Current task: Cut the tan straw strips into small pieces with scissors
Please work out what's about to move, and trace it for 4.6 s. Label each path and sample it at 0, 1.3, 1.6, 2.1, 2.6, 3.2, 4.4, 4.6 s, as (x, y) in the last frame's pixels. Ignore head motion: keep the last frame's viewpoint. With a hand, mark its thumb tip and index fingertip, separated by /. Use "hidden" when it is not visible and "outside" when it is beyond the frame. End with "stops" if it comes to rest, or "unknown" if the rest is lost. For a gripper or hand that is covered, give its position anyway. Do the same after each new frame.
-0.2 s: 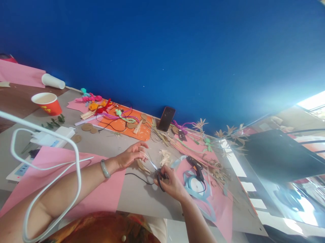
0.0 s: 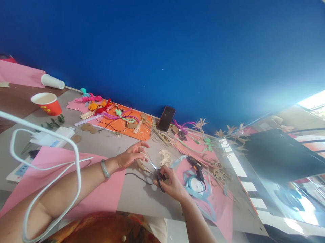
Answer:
black-handled scissors: (157, 171) (156, 174) (156, 174) (162, 172) (177, 167) (164, 173) (160, 163) (162, 161)
small tan straw strip: (147, 155) (146, 157) (146, 157) (145, 158) hidden hidden (148, 164) (149, 161)
left hand: (145, 156)/(148, 148) (145, 158)/(149, 149) (145, 159)/(149, 149) (148, 160)/(150, 152) (147, 167)/(149, 166) (143, 154)/(148, 155) (151, 165)/(150, 166) (150, 158)/(149, 161)
right hand: (156, 180)/(163, 178) (155, 181)/(164, 182) (155, 181)/(164, 182) (159, 178)/(167, 179) (172, 169)/(175, 174) (165, 178)/(167, 182) (152, 166)/(158, 170) (154, 163)/(158, 167)

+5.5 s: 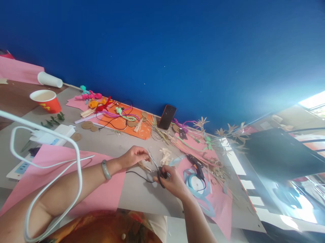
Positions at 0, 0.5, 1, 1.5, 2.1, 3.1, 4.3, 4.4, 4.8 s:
black-handled scissors: (158, 171) (158, 171) (159, 171) (164, 167) (165, 159) (161, 162) (154, 164) (154, 163) (158, 163)
left hand: (150, 157)/(150, 160) (150, 157)/(150, 160) (151, 157)/(149, 160) (148, 152)/(146, 152) (151, 161)/(152, 155) (149, 156)/(147, 157) (148, 152)/(146, 153) stops
right hand: (155, 176)/(165, 179) (154, 176)/(164, 179) (155, 175)/(165, 180) (160, 171)/(168, 176) (155, 164)/(160, 165) (155, 164)/(159, 164) (151, 169)/(160, 174) (150, 170)/(159, 174) (154, 167)/(162, 174)

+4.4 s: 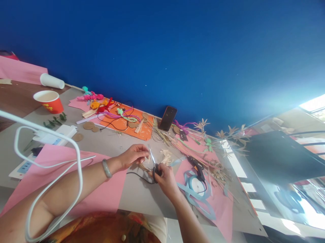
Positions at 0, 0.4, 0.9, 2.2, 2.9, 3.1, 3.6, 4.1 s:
black-handled scissors: (155, 165) (158, 164) (178, 163) (172, 168) (186, 174) (211, 172) (171, 172) (170, 172)
light blue ribbon spool: (197, 185) (197, 185) (197, 185) (197, 185) (189, 182) (196, 187) stops
left hand: (149, 153)/(147, 154) (149, 153)/(146, 153) (145, 155)/(143, 157) (147, 174)/(152, 171) stops
right hand: (151, 171)/(160, 176) (155, 169)/(163, 175) (173, 166)/(177, 171) (172, 173)/(175, 175) (187, 179)/(190, 183) (208, 176)/(211, 180) (170, 177)/(173, 180) (168, 176)/(173, 181)

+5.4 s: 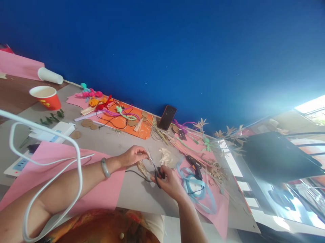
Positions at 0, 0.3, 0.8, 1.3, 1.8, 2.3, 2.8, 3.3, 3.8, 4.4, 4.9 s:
black-handled scissors: (156, 170) (156, 170) (156, 170) (162, 169) (157, 170) (156, 168) (156, 167) (160, 165) (161, 156) (161, 157) (157, 159)
left hand: (149, 157)/(149, 159) (149, 157)/(149, 159) (150, 157)/(150, 160) (149, 154)/(147, 155) (148, 150)/(146, 151) (148, 152)/(146, 152) (147, 151)/(145, 151) (148, 150)/(145, 151) (150, 159)/(149, 159) stops
right hand: (153, 175)/(162, 179) (153, 176)/(163, 180) (153, 176)/(162, 180) (158, 175)/(166, 177) (155, 179)/(162, 179) (153, 175)/(161, 179) (153, 174)/(161, 178) (156, 171)/(164, 176) (154, 161)/(158, 166) (153, 164)/(158, 166) (151, 161)/(157, 166)

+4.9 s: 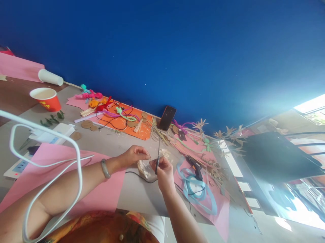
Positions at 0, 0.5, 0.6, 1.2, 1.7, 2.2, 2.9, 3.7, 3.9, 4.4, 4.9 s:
black-handled scissors: (157, 159) (157, 167) (156, 168) (156, 168) (157, 168) (164, 172) (159, 176) (158, 176) (158, 177) (158, 178) (171, 171)
right hand: (151, 162)/(157, 166) (155, 174)/(162, 173) (154, 175)/(162, 175) (156, 175)/(165, 177) (158, 175)/(165, 177) (160, 179)/(168, 181) (156, 185)/(164, 187) (156, 183)/(165, 187) (156, 183)/(165, 188) (158, 185)/(166, 189) (167, 174)/(175, 182)

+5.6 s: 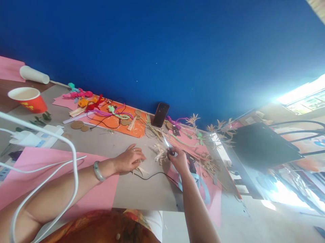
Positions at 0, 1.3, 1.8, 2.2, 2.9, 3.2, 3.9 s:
black-handled scissors: (169, 148) (152, 156) (152, 164) (151, 164) (155, 164) (153, 166) (151, 164)
small tan straw strip: hidden (143, 157) (141, 151) (141, 152) (142, 151) (142, 150) (141, 148)
left hand: (139, 163)/(146, 162) (143, 153)/(141, 156) (142, 151)/(141, 156) (142, 152)/(142, 155) (142, 151)/(141, 153) stops
right hand: (169, 154)/(170, 154) (147, 160)/(153, 161) (149, 171)/(157, 172) (149, 171)/(157, 173) (152, 172)/(159, 173) (150, 174)/(158, 175) (148, 171)/(156, 173)

